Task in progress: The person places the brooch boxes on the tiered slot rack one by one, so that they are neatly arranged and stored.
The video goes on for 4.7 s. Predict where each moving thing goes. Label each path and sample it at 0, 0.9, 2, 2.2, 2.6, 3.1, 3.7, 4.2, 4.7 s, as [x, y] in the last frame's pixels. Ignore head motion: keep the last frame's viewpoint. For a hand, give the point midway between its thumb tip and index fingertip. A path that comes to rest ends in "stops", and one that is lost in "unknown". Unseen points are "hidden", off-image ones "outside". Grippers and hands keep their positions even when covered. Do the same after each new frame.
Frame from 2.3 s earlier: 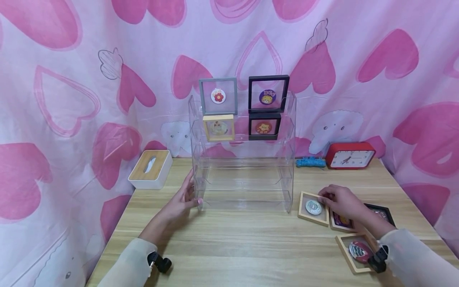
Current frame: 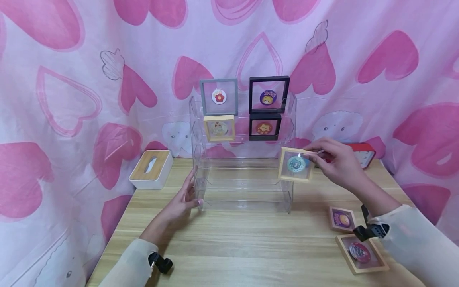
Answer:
wooden box with teal brooch: [296, 165] [256, 150] [225, 153] stops
right hand: [309, 155] [265, 143] [232, 148] [229, 149] [229, 149] [233, 148] [256, 151] [284, 153] [311, 158]

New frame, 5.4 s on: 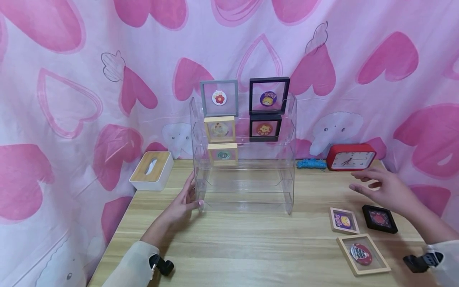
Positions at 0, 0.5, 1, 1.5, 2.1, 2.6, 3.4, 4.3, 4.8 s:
wooden box with red patterned brooch: [361, 254] [361, 254] [361, 254] [362, 254] [360, 252] [360, 246] [345, 218] [322, 188] [309, 174]
right hand: [355, 183] [365, 207] [367, 236] [369, 240] [366, 240] [369, 233] [361, 209] [341, 184] [326, 172]

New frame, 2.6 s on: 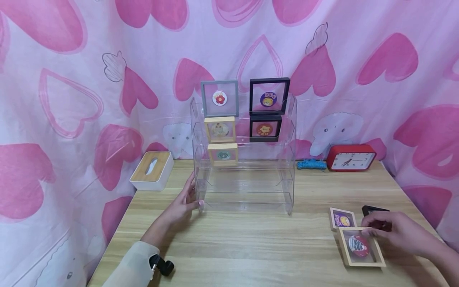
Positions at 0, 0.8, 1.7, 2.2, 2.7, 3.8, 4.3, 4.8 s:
wooden box with red patterned brooch: [359, 246] [344, 219] [322, 188] [308, 174] [289, 162] [263, 154] stops
right hand: [369, 234] [361, 210] [340, 185] [326, 172] [308, 157] [275, 150] [275, 150] [280, 149]

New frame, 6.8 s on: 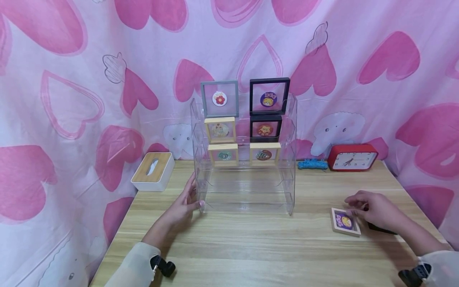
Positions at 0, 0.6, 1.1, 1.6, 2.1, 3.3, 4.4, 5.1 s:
small pale box with purple brooch: [346, 222] [346, 221] [346, 222] [341, 212] [324, 198] [273, 181] [233, 178] [225, 180]
right hand: [350, 210] [350, 215] [349, 214] [346, 204] [330, 192] [281, 179] [239, 179] [229, 181]

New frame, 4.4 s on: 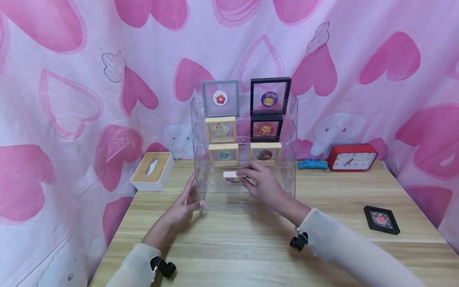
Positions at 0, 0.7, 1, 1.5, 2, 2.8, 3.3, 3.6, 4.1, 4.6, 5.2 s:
right hand: [239, 179] [230, 181] [230, 180] [240, 179] [261, 182] [315, 181] [351, 189] [370, 199] [385, 208] [385, 210] [383, 204]

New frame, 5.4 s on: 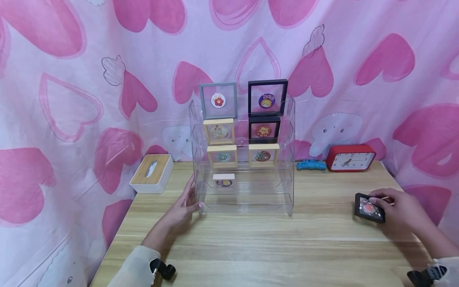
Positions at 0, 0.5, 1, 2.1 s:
black box with pink brooch: [369, 208] [348, 197] [318, 189] [264, 178]
right hand: [376, 199] [355, 189] [326, 182] [271, 177]

